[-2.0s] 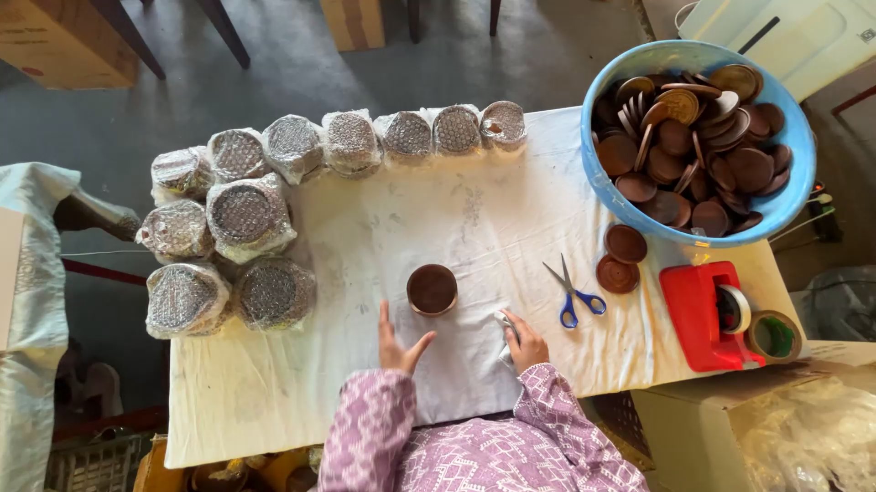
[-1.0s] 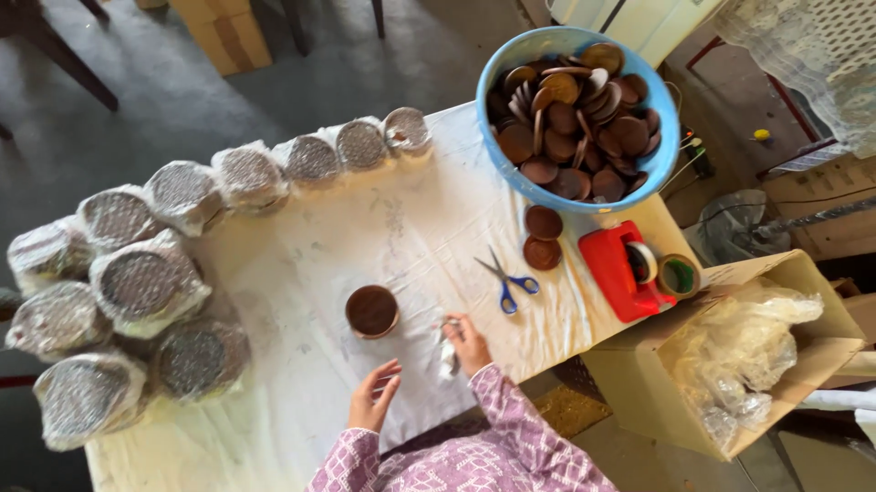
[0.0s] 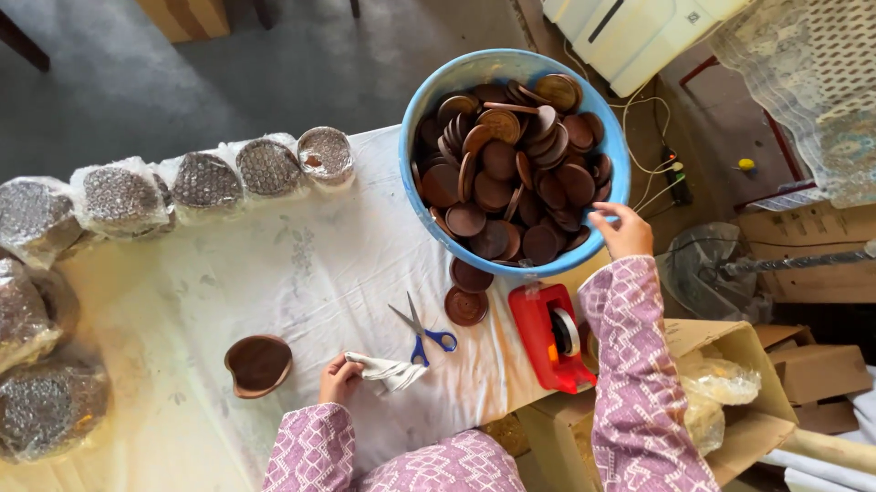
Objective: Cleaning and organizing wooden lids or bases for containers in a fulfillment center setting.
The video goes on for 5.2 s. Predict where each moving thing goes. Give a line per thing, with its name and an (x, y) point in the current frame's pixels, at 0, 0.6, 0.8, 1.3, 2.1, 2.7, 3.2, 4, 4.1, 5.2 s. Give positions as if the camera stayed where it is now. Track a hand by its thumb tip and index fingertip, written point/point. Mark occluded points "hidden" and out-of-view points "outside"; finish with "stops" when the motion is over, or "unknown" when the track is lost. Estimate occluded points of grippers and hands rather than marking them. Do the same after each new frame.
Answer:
blue-handled scissors: (420, 332) (420, 332) (420, 332) (420, 332) (420, 332) (420, 332) (420, 332) (431, 348) (432, 356) (432, 355)
small dark carved wooden lid: hidden hidden hidden hidden (524, 236) (420, 300) (425, 316) (405, 274) stops
right hand: (593, 212)/(599, 204) (520, 229)/(521, 206) (481, 256)/(466, 234) (496, 199)/(492, 191) (513, 258)/(504, 229) (428, 314)/(420, 310) (430, 333)/(425, 327) (423, 363)/(429, 346) (431, 355)/(441, 344) (491, 220)/(495, 210)

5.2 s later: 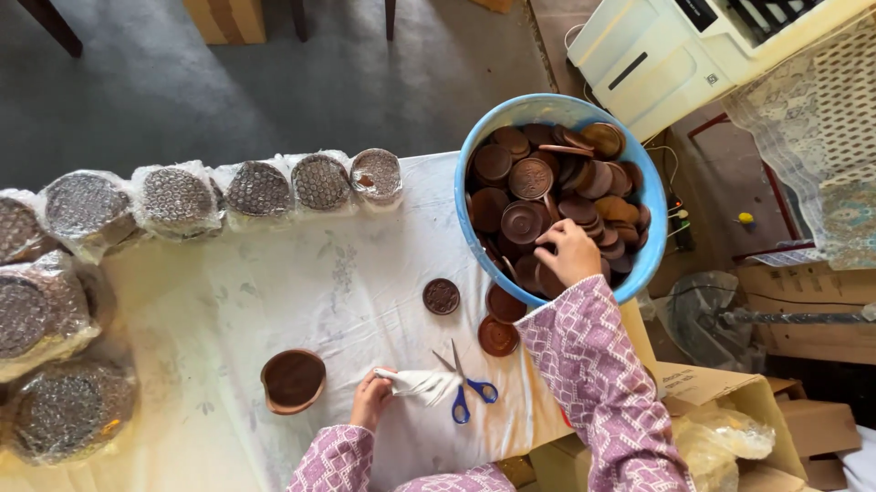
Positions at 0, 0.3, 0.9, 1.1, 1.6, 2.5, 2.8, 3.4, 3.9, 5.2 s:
white wiping cloth: (422, 385) (395, 385) (353, 410) (352, 412) (355, 411) (356, 411) (355, 414) (355, 412) (358, 415) (352, 410)
small floral carved wooden lid: hidden hidden hidden (568, 228) (438, 296) stops
reddish-brown carved wooden lid: hidden hidden hidden hidden hidden (571, 248) (578, 232) (484, 340) (397, 317) (391, 311)
left hand: (389, 381)/(395, 372) (369, 372)/(378, 366) (329, 362)/(353, 378) (332, 361)/(354, 377) (336, 359)/(354, 377) stops
right hand: (538, 253)/(542, 244) (509, 249)/(513, 212) (562, 223)/(572, 204) (558, 237)/(560, 219) (432, 332)/(438, 300) (572, 285)/(572, 239) (587, 235)/(594, 216) (496, 361)/(489, 353) (407, 339)/(400, 329) (520, 190)/(530, 174)

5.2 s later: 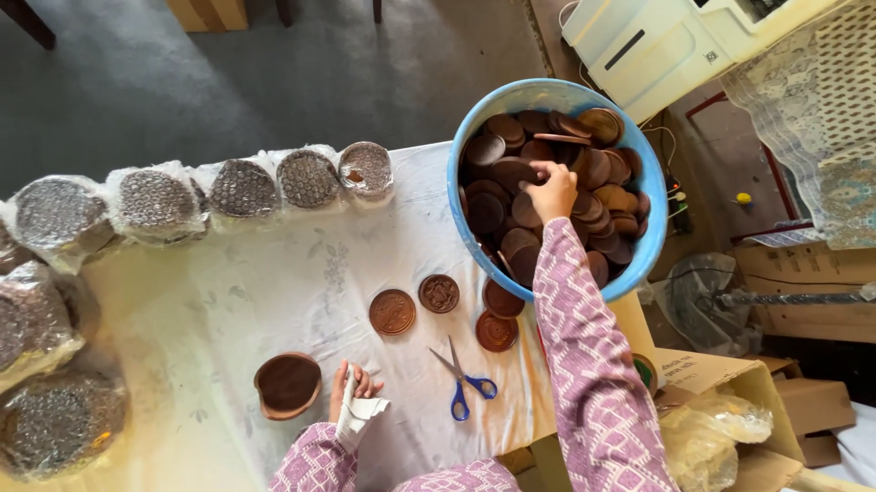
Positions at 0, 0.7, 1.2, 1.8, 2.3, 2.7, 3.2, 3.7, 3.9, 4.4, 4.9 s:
dark brown carved wooden lid: (515, 175) (397, 321) stops
small round dark wooden lid: hidden hidden hidden (491, 154) (453, 296) (447, 295) (439, 297) (444, 300) (447, 304) (456, 303) (456, 303)
right hand: (522, 184)/(532, 168) (410, 320)/(415, 304) (520, 191)/(525, 183) (498, 159)/(503, 164) (464, 313)/(465, 320) (441, 318)/(460, 273) (442, 325)/(423, 287) (450, 331)/(428, 296) (455, 335)/(431, 288) (507, 190)/(509, 170) (517, 153)/(512, 131)

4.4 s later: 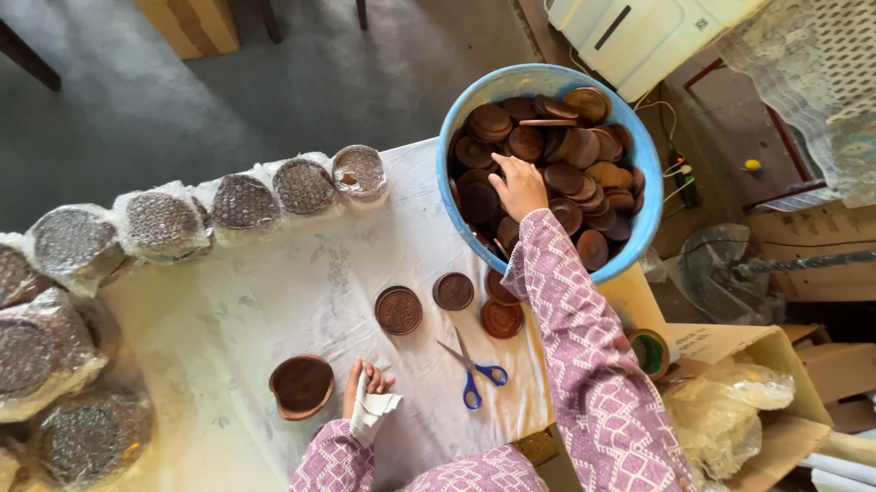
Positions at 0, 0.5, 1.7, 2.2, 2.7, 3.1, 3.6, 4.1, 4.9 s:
dark floral carved wooden lid: hidden hidden (520, 187) (482, 248) (400, 313) (396, 308) (399, 309) (402, 311) (406, 310)
right hand: (492, 176)/(493, 156) (500, 139)/(493, 117) (502, 210)/(529, 194) (470, 286)/(486, 253) (391, 347)/(387, 289) (402, 340)/(373, 310) (405, 340)/(380, 310) (398, 339)/(388, 297) (571, 175)/(580, 168)

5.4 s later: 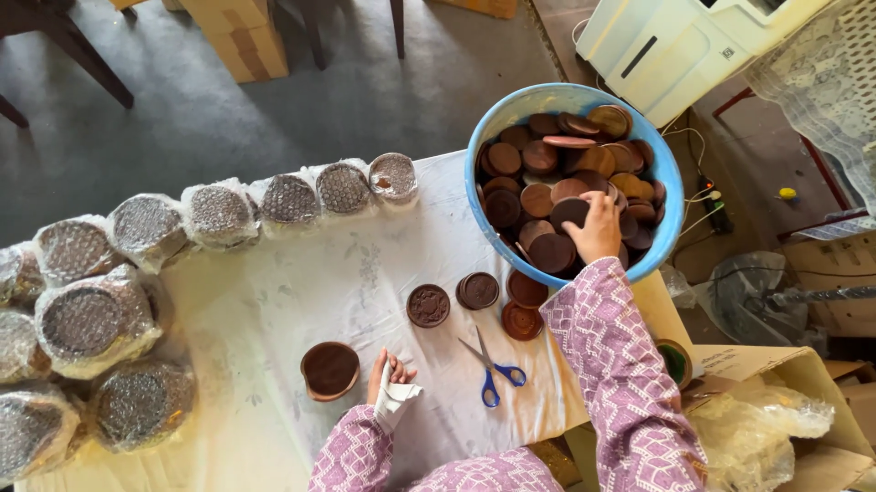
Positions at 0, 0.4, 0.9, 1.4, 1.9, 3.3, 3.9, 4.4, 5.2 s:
small patterned wooden lid: (571, 215) (479, 294) (478, 293) (477, 294) (481, 294) (488, 292) stops
large wooden lid with pale underside: hidden hidden hidden hidden hidden hidden (619, 220) (613, 237) (449, 260)
right hand: (565, 223)/(585, 196) (500, 318)/(487, 306) (469, 318)/(475, 266) (466, 314)/(463, 286) (470, 326)/(462, 285) (592, 272)/(612, 238) (630, 201)/(647, 177) (614, 233)/(641, 213) (458, 282)/(445, 269)

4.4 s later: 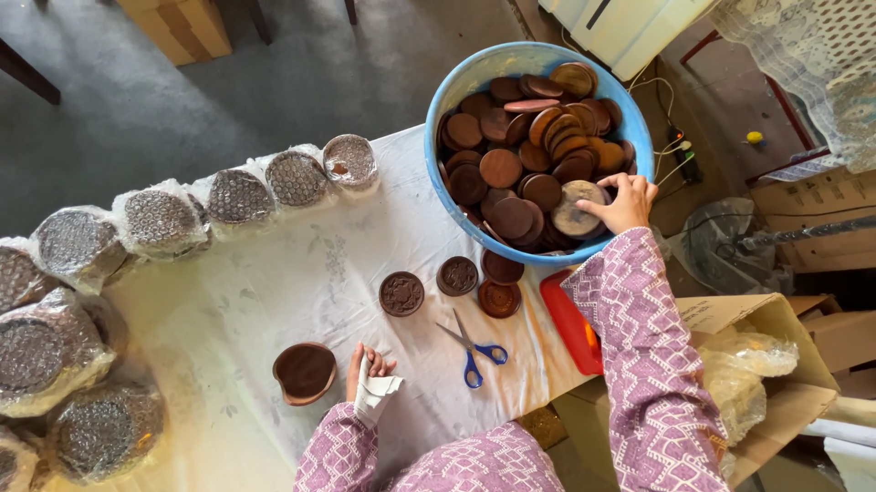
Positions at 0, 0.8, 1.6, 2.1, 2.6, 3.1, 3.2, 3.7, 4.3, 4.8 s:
large wooden lid with pale underside: (579, 208) (412, 249) (410, 239) (410, 239) (410, 239) (410, 239) (410, 239) hidden hidden hidden
large brown wooden lid: hidden hidden hidden (582, 210) (596, 207) (445, 270) (419, 260) (403, 230) (404, 247) (410, 239)
right hand: (580, 204)/(604, 182) (422, 271)/(407, 259) (461, 252)/(453, 242) (551, 244)/(565, 222) (610, 202)/(617, 189) (467, 257)/(466, 249) (442, 251)/(443, 247) (401, 243)/(413, 203) (388, 281)/(390, 228) (399, 268)/(395, 222)

